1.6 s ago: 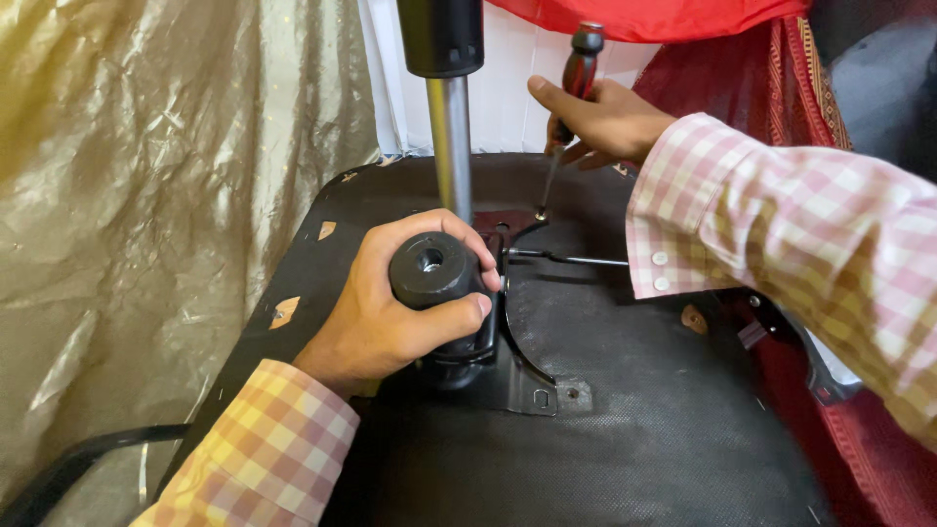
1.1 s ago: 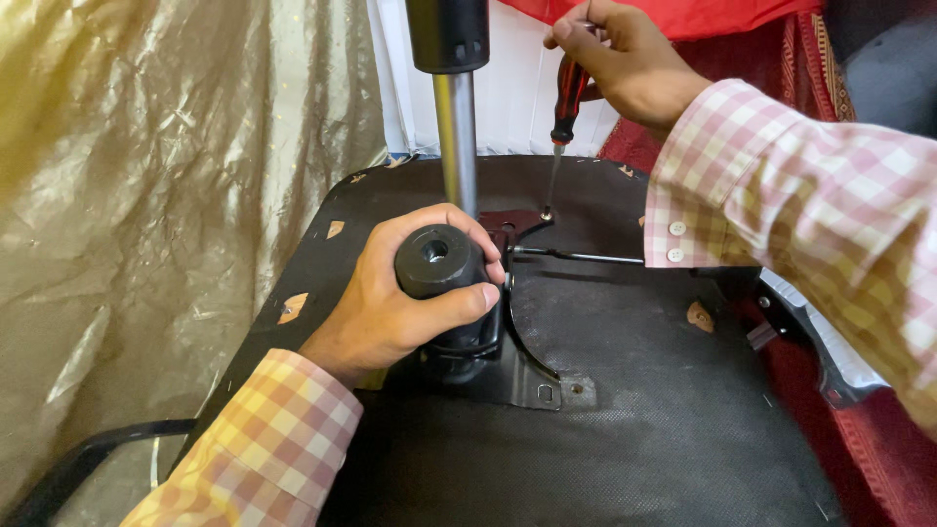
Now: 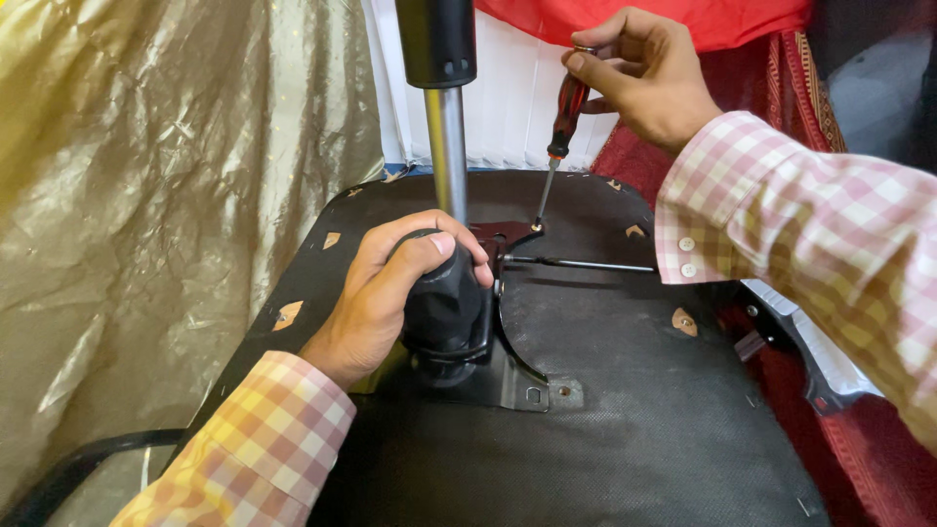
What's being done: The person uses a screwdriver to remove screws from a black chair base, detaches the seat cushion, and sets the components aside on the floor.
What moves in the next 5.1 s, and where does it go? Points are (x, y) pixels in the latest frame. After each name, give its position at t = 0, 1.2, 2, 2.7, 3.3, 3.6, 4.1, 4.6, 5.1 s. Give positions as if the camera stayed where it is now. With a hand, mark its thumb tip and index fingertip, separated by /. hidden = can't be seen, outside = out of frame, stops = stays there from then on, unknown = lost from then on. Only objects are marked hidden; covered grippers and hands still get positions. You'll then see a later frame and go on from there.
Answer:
red and black screwdriver: (564, 132) (553, 134) (546, 131) (551, 138) (555, 139) (550, 141) stops
right hand: (575, 61)/(582, 47) (529, 71)/(558, 62) (559, 59)/(539, 69) (553, 74)/(548, 60) (546, 112)/(547, 116) (549, 139)/(543, 120) (541, 154)/(561, 138) (520, 139)/(573, 129) (520, 157)/(528, 135)

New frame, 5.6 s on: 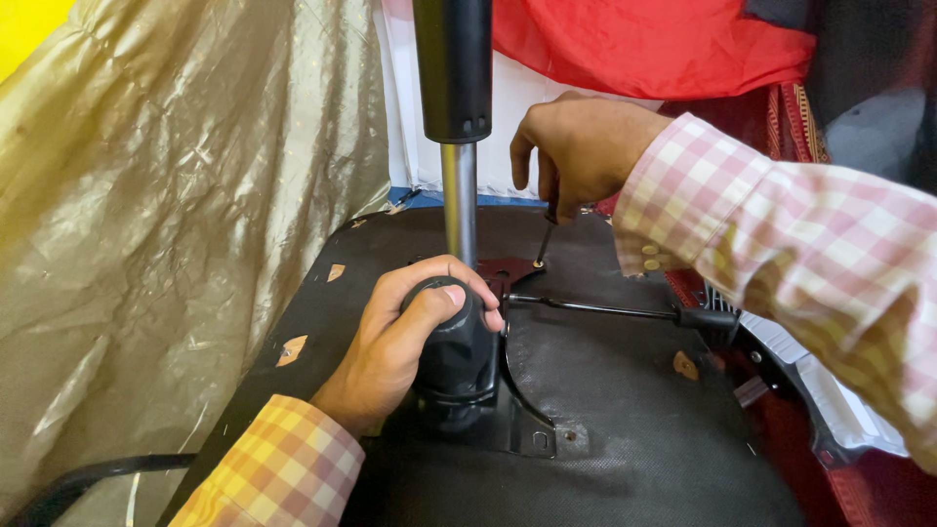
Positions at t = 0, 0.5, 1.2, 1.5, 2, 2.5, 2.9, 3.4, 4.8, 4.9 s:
red and black screwdriver: (558, 198) (566, 202) (574, 192) (576, 197) (581, 197) (579, 189) (586, 191) (564, 186) stops
right hand: (560, 226)/(535, 188) (563, 220)/(541, 175) (600, 50)/(569, 123) (628, 50)/(604, 134) (579, 80)/(589, 133) (578, 109)/(605, 129) (618, 97)/(594, 138) (547, 139)/(587, 132) (586, 107)/(584, 115) (581, 90)/(581, 128)

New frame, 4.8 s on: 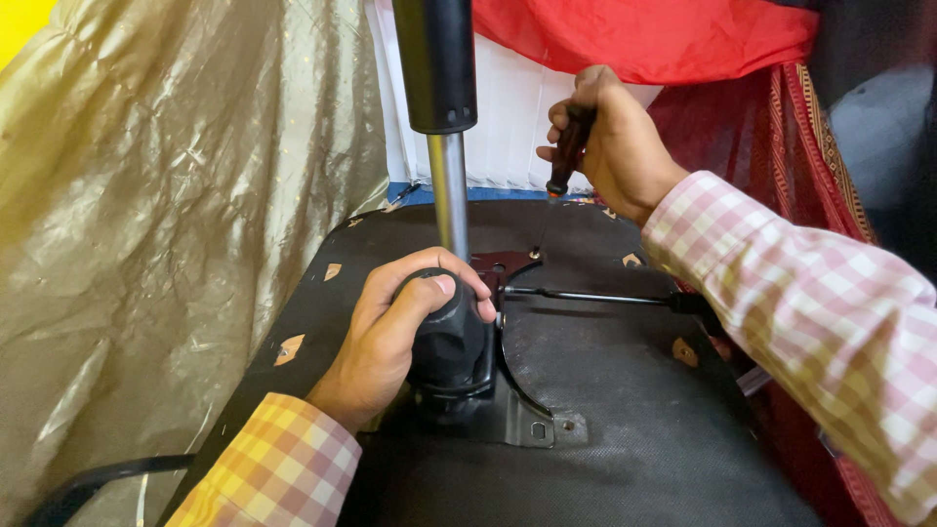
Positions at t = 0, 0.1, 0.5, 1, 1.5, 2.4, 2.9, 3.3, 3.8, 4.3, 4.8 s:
right hand: (579, 89)/(577, 97) (573, 72)/(574, 111) (535, 106)/(543, 100) (567, 107)/(591, 78) (564, 80)/(567, 130) (594, 99)/(578, 78) (524, 125)/(545, 97) (542, 118)/(557, 86) (548, 129)/(558, 85) (556, 124)/(565, 79) (550, 131)/(581, 89)

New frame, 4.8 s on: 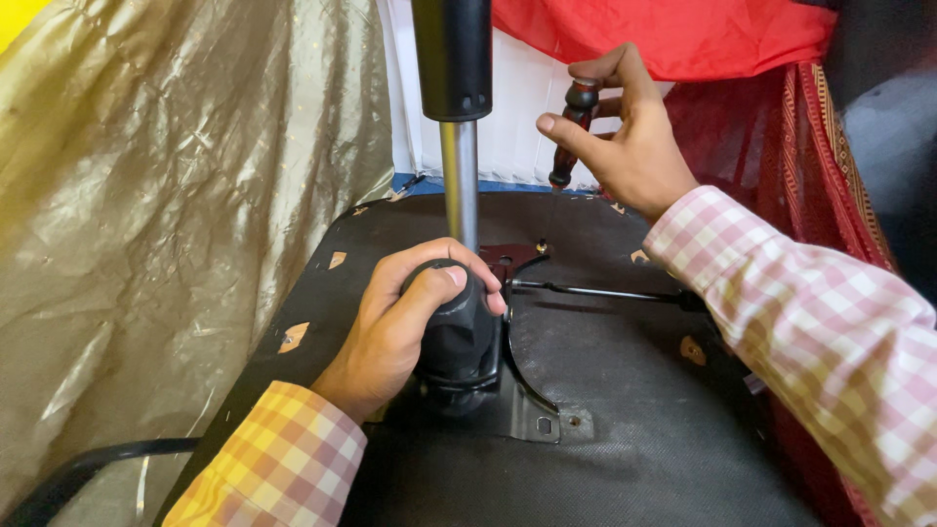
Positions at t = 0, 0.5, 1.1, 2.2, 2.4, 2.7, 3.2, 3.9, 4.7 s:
red and black screwdriver: (565, 161) (555, 159) (563, 163) (555, 161) (547, 160) (532, 161) (545, 174) (572, 172) (570, 172)
right hand: (552, 127)/(585, 85) (547, 136)/(553, 80) (565, 96)/(568, 105) (550, 112)/(571, 84) (524, 116)/(558, 80) (525, 127)/(514, 93) (516, 88)/(532, 131) (595, 53)/(597, 123) (582, 51)/(570, 97)

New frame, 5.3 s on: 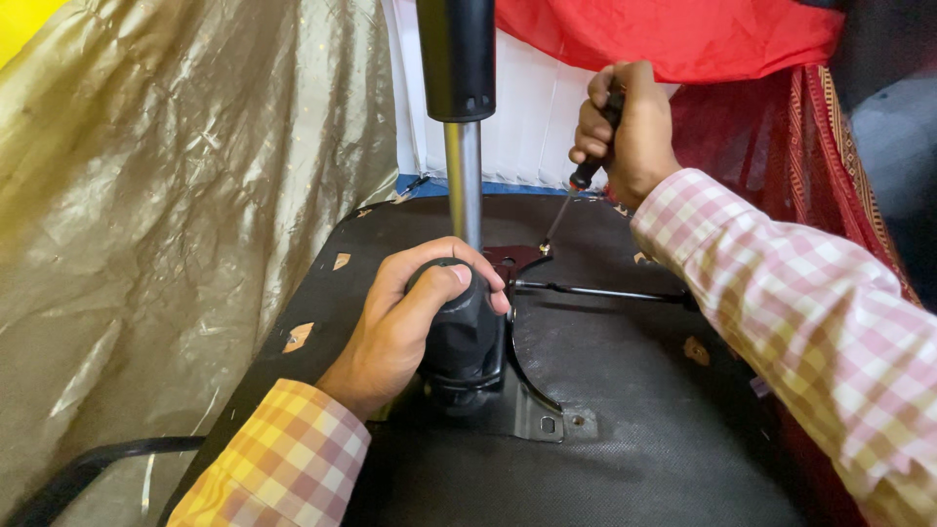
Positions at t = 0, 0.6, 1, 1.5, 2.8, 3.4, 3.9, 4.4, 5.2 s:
red and black screwdriver: (589, 165) (564, 163) (568, 156) (559, 155) (552, 155) (546, 157) (574, 158) (568, 155) (552, 149)
right hand: (611, 52)/(601, 100) (552, 142)/(589, 135) (570, 169)/(573, 147) (548, 170)/(551, 135) (552, 173)/(553, 142) (520, 163)/(547, 147) (548, 151)/(595, 151) (564, 172)/(548, 136) (516, 21)/(529, 86)

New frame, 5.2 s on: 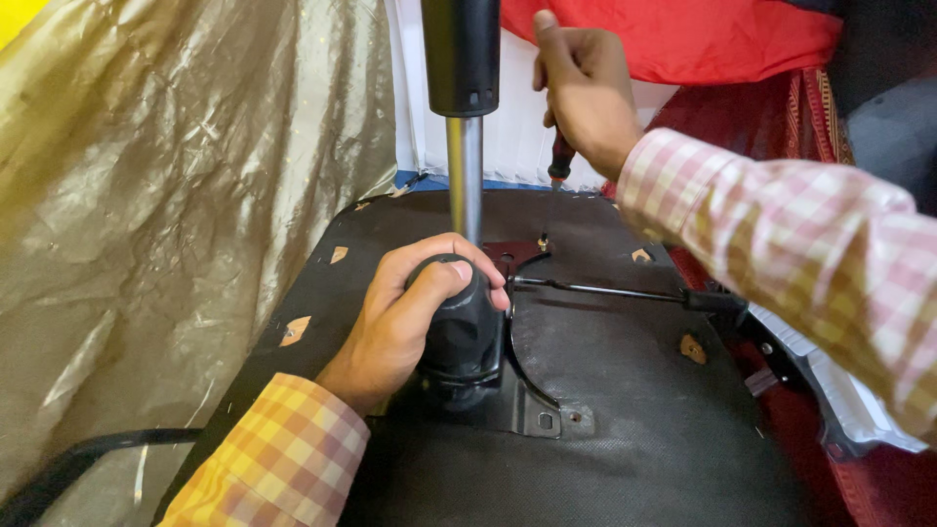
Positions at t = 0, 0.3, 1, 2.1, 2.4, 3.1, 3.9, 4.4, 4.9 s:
red and black screwdriver: (562, 152) (554, 150) (546, 153) (557, 162) (545, 160) (569, 155) (543, 149) stops
left hand: (460, 267)/(494, 286) (465, 269)/(494, 287) (508, 338)/(483, 280) (434, 188)/(481, 226) (456, 200)/(473, 222) (452, 196)/(487, 229) stops
right hand: (530, 24)/(541, 89) (549, 16)/(540, 79) (525, 106)/(543, 75) (536, 137)/(550, 85) (528, 148)/(550, 88) (546, 106)/(571, 120) (538, 139)/(547, 110) (547, 134)/(540, 118) (548, 141)/(536, 137)

